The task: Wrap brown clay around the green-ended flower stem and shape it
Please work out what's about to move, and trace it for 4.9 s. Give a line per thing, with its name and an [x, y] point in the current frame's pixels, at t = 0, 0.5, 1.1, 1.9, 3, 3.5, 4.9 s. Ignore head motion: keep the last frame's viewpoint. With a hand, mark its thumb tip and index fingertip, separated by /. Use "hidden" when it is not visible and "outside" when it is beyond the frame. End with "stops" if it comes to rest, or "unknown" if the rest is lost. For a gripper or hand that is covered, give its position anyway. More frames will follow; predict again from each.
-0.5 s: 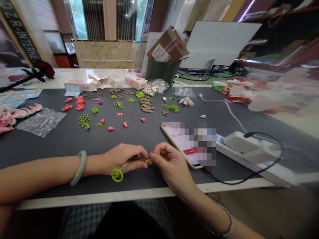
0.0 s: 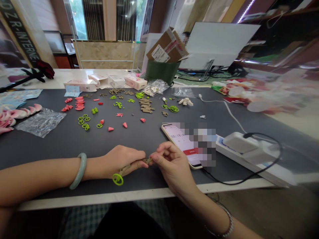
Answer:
left hand: [149, 165]/[138, 166] [148, 166]/[138, 170] [149, 170]/[143, 174] [151, 163]/[136, 167] [148, 166]/[137, 169] [148, 166]/[137, 170] [151, 166]/[141, 177]
right hand: [150, 153]/[158, 151] [151, 156]/[160, 160] [149, 160]/[151, 162] [153, 156]/[159, 159] [151, 157]/[159, 160] [155, 158]/[160, 161] [150, 161]/[151, 162]

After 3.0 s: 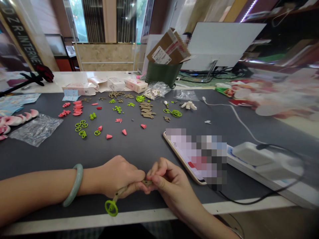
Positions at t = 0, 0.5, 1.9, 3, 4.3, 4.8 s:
brown flower stem with green wheel end: [121, 191] [118, 189] [118, 186] [118, 191] [121, 176] [120, 185]
small brown stem piece: [149, 183] [149, 185] [148, 185] [146, 190] [147, 182] [147, 186]
left hand: [146, 187]/[135, 186] [146, 187]/[135, 187] [150, 189]/[139, 199] [148, 193]/[129, 194] [151, 184]/[129, 190] [149, 190]/[129, 190]
right hand: [150, 176]/[159, 178] [154, 179]/[160, 181] [149, 181]/[151, 180] [147, 179]/[149, 192] [146, 181]/[146, 191] [148, 177]/[155, 200]

